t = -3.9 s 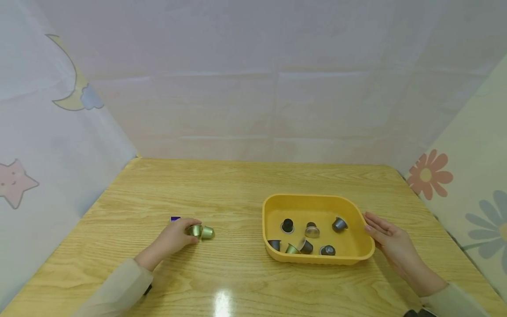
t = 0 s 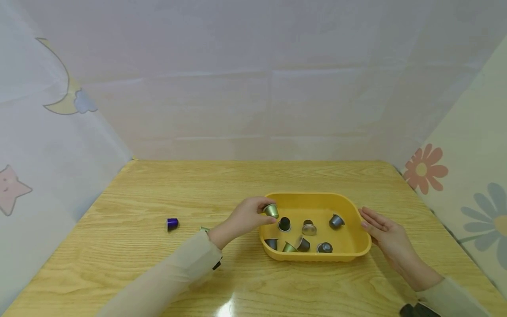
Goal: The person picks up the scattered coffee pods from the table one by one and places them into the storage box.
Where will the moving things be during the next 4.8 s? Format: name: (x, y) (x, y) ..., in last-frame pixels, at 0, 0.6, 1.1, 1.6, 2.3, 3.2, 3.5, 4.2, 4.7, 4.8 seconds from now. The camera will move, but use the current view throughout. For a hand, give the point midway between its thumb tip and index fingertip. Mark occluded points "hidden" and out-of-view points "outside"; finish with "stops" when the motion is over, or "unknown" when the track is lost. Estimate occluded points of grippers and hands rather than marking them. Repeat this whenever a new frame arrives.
green coffee pod: (271, 210) (270, 230) stops
green coffee pod: (204, 231) (204, 231) (204, 231) (204, 231) (204, 231) (206, 230) (211, 223) (232, 218) (246, 211) (250, 209)
left hand: (282, 212) (276, 211) (249, 213) (228, 215) (213, 227) (211, 230) (216, 222) (236, 216) (250, 210) (253, 209)

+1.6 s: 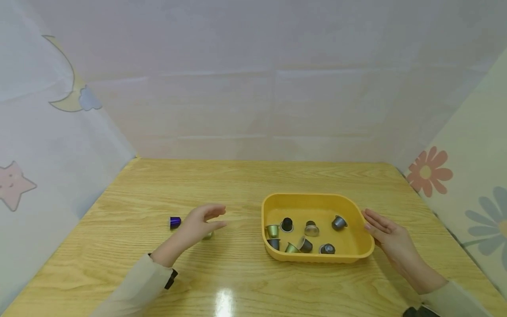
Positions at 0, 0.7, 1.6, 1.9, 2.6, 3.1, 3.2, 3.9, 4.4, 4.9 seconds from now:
green coffee pod: (208, 234) (208, 234) (209, 230) (214, 223) (235, 217) (250, 211) (253, 209) (271, 205) (287, 209) (297, 222)
left hand: (231, 215) (215, 227) (213, 229) (218, 222) (239, 216) (253, 210) (256, 209) (274, 205) (290, 209) (302, 221)

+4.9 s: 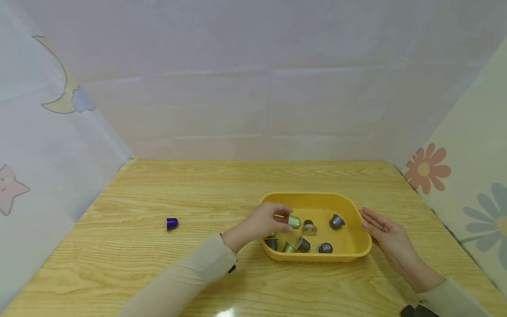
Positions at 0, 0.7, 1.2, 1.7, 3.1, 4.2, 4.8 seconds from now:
green coffee pod: (294, 222) (297, 239) stops
left hand: (299, 221) (275, 212) (237, 210) (214, 211) (177, 218) (178, 223) (186, 219)

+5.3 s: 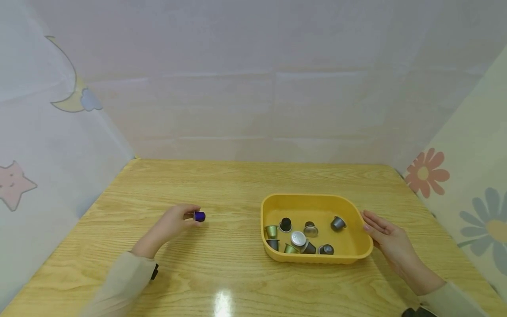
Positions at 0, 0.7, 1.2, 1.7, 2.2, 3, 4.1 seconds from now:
purple coffee pod: (200, 217) (222, 214) (236, 216) (247, 212) (263, 210) (289, 214) (316, 228)
left hand: (205, 217) (227, 214) (240, 216) (253, 213) (270, 211) (296, 216) (323, 230)

